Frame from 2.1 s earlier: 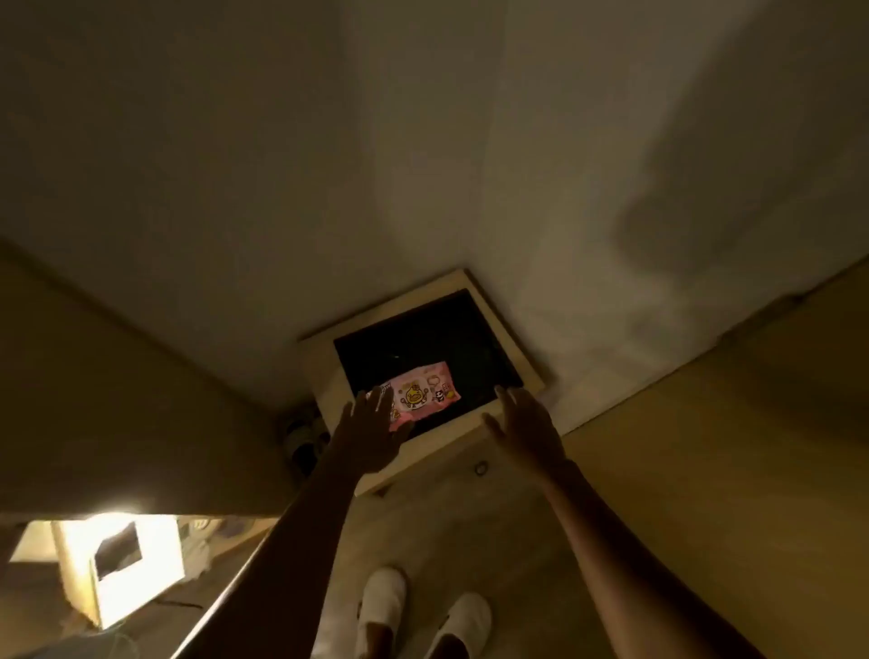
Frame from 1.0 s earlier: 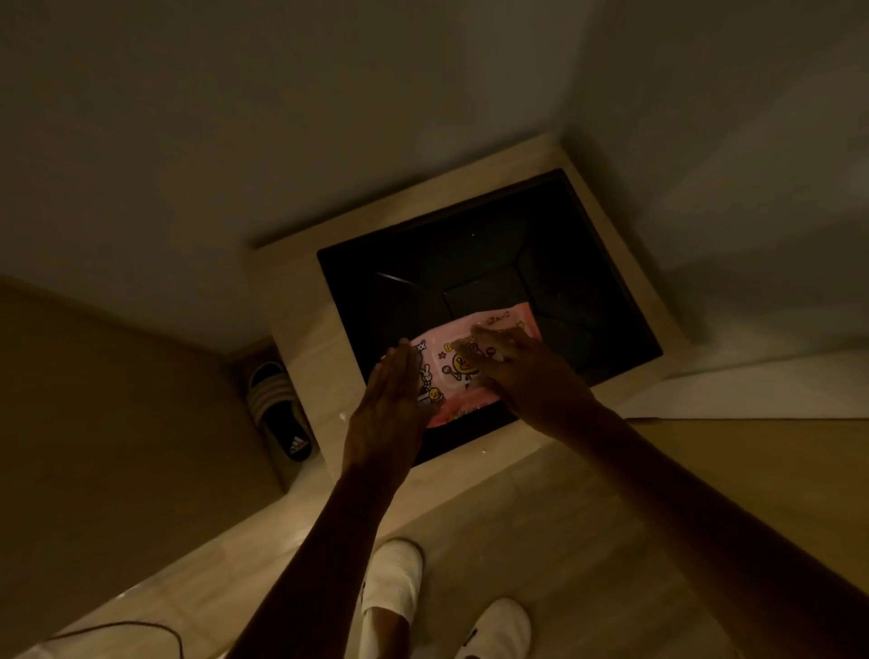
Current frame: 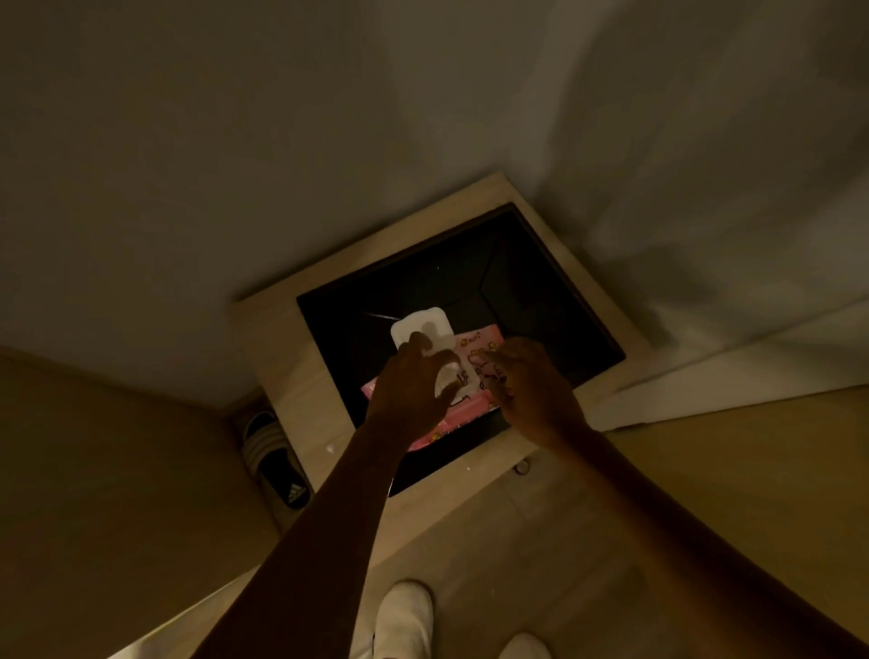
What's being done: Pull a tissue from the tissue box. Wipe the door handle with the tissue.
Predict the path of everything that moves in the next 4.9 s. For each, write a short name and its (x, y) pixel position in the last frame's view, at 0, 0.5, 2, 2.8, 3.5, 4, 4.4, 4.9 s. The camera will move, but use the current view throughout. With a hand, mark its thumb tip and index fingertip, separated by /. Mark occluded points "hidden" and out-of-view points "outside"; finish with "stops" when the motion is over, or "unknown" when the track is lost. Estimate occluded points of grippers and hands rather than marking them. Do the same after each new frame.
pink wet wipes pack with flip lid: (440, 382) (440, 384) (456, 417) (456, 417) (456, 417) hidden hidden hidden
left hand: (460, 382)/(453, 354) (433, 395)/(416, 368) unknown
right hand: (487, 381)/(484, 351) (439, 371)/(444, 366) unknown

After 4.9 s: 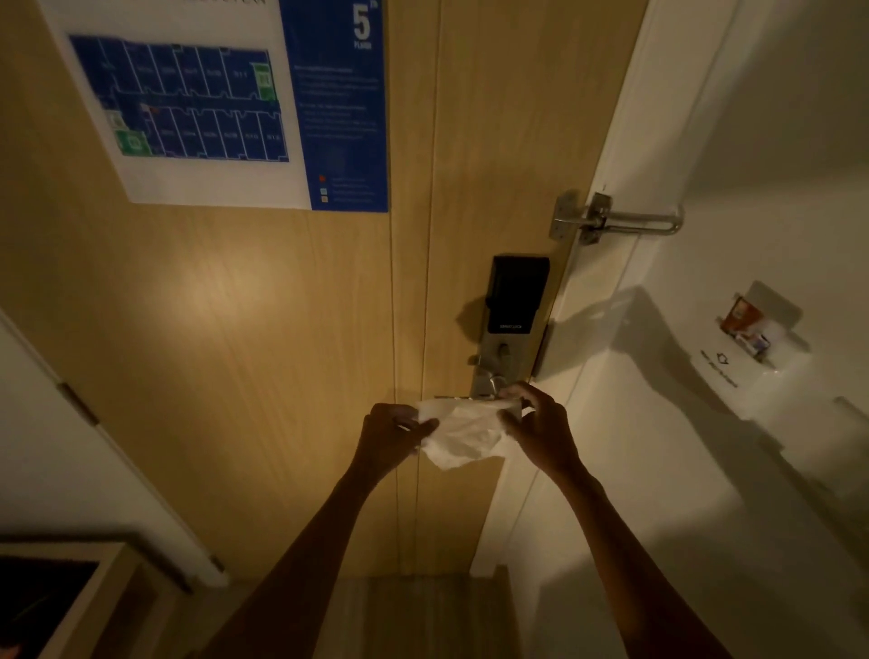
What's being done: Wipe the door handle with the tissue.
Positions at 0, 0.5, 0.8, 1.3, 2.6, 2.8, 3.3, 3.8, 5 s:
white tissue: (466, 431) (471, 400) (464, 404) (453, 410) (522, 399) (519, 389) (508, 397) (501, 397) (491, 401)
left hand: (435, 424)/(421, 421) (443, 391)/(435, 392) (438, 392)/(432, 395) (433, 403)/(431, 399) (432, 409)/(431, 401) (433, 406)/(434, 400) (433, 409)/(436, 401) (436, 399)/(434, 397) (435, 399)/(432, 396)
right hand: (499, 410)/(500, 395) (505, 385)/(514, 376) (475, 403)/(486, 377) (453, 427)/(449, 400) (546, 379)/(553, 382) (526, 379)/(531, 379) (505, 394)/(518, 389) (497, 402)/(499, 392) (502, 423)/(487, 392)

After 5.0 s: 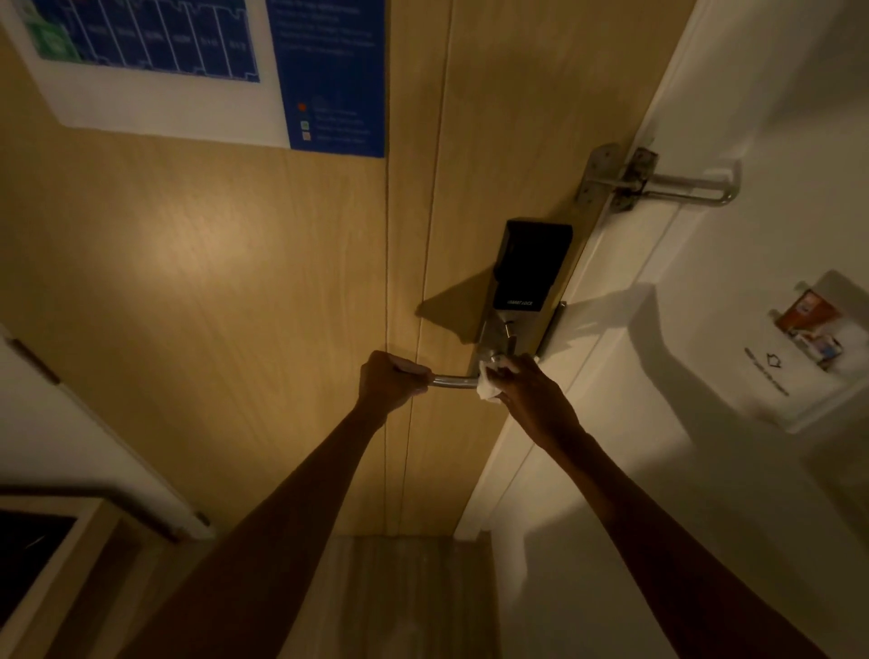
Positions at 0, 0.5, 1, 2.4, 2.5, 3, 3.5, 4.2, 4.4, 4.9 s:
white tissue: (490, 382) (477, 384) (457, 384) (505, 389) (505, 389) (491, 388) (495, 384) (539, 394) (514, 390) (470, 393)
right hand: (501, 406)/(487, 372) (470, 399)/(474, 368) (459, 397)/(456, 372) (503, 381)/(507, 386) (502, 380)/(502, 388) (490, 380)/(498, 388) (488, 394)/(494, 374) (527, 403)/(533, 388) (498, 394)/(508, 379) (464, 405)/(462, 390)

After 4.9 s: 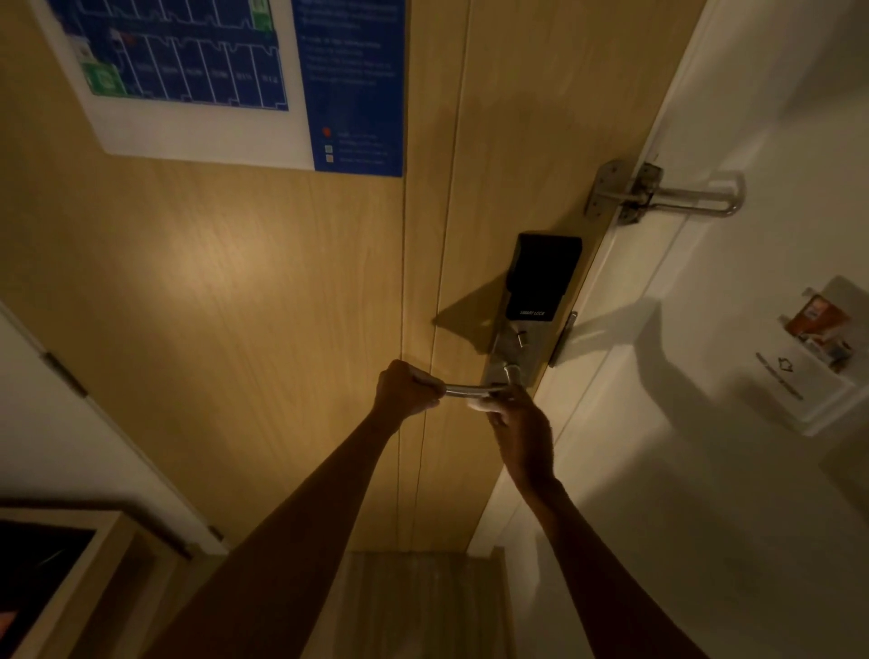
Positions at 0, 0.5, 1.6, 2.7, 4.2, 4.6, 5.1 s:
white tissue: (485, 402) (465, 399) (517, 393) (470, 401) (484, 393) (504, 393) (490, 381)
right hand: (479, 414)/(477, 399) (459, 410)/(461, 392) (506, 393)/(515, 386) (468, 408)/(471, 390) (476, 397)/(476, 380) (496, 396)/(497, 381) (497, 369)/(505, 365)

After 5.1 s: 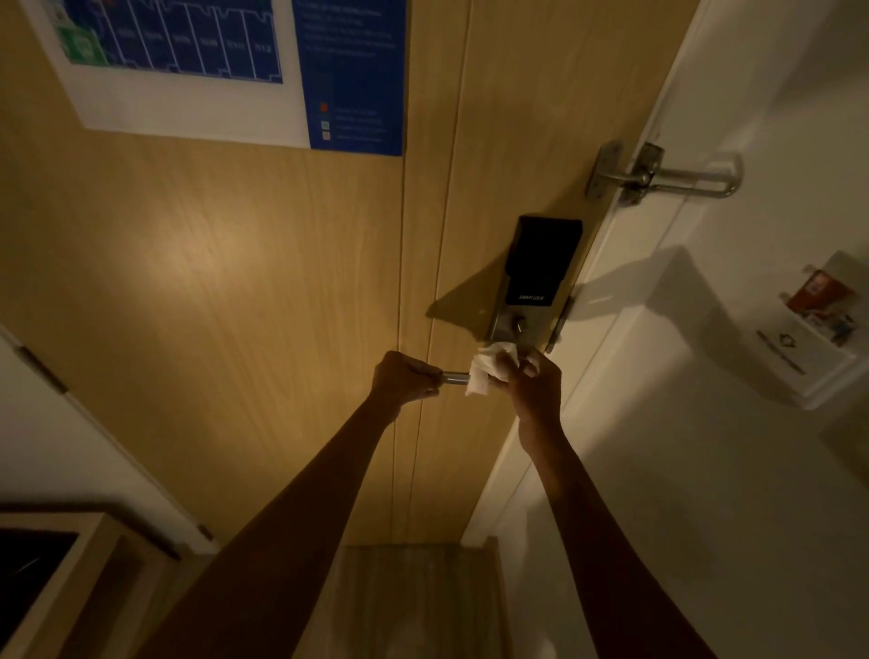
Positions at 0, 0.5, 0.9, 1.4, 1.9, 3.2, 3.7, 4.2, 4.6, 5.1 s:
white tissue: (490, 367) (481, 376) (469, 377) (475, 376) (452, 381) (448, 379) (461, 379) (458, 383) (451, 377) (454, 375)
left hand: (445, 383)/(440, 376) (444, 380)/(439, 375) (444, 384)/(438, 376) (443, 383)/(439, 376) (441, 385)/(440, 378) (442, 379)/(437, 375) (441, 381)/(440, 375) (434, 362)/(440, 374) (423, 352)/(438, 378) (423, 353)/(437, 376)
right hand: (497, 354)/(504, 350) (483, 358)/(502, 339) (475, 371)/(478, 356) (459, 381)/(467, 358) (450, 382)/(445, 370) (450, 385)/(447, 373) (463, 385)/(460, 378) (462, 388)/(464, 388) (450, 384)/(450, 377) (451, 377)/(453, 378)

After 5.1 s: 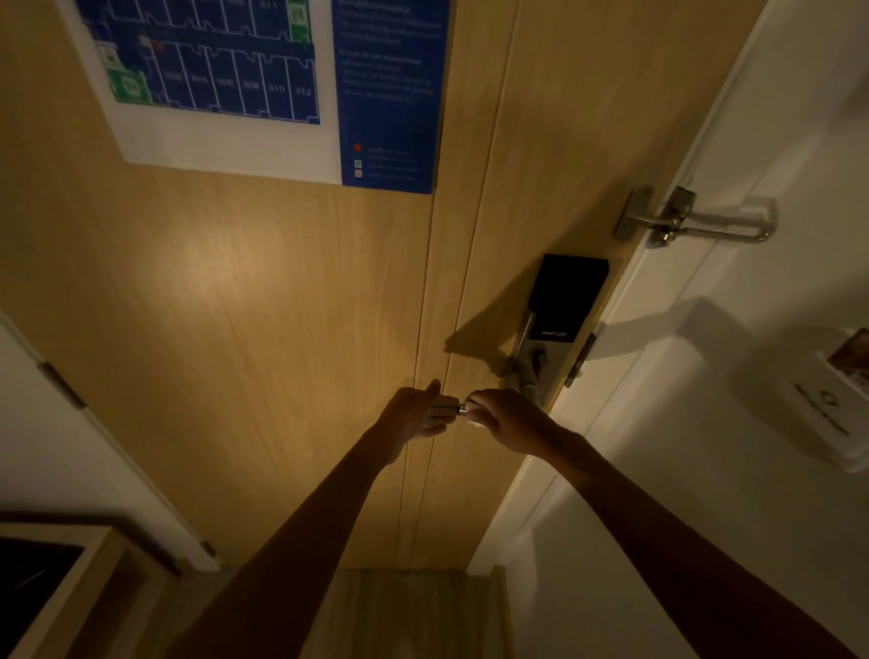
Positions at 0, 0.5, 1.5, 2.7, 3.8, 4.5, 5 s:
white tissue: (471, 408) (472, 415) (468, 417) (508, 410) (540, 416) (539, 419) (523, 425)
left hand: (441, 385)/(454, 407) (454, 401)/(459, 405) (456, 410)/(455, 401) (451, 413)/(450, 403) (459, 414)/(457, 401) stops
right hand: (469, 410)/(470, 410) (469, 410)/(472, 411) (469, 414)/(469, 407) (509, 429)/(508, 407) (538, 405)/(535, 412) (536, 409)/(542, 416) (515, 431)/(517, 412)

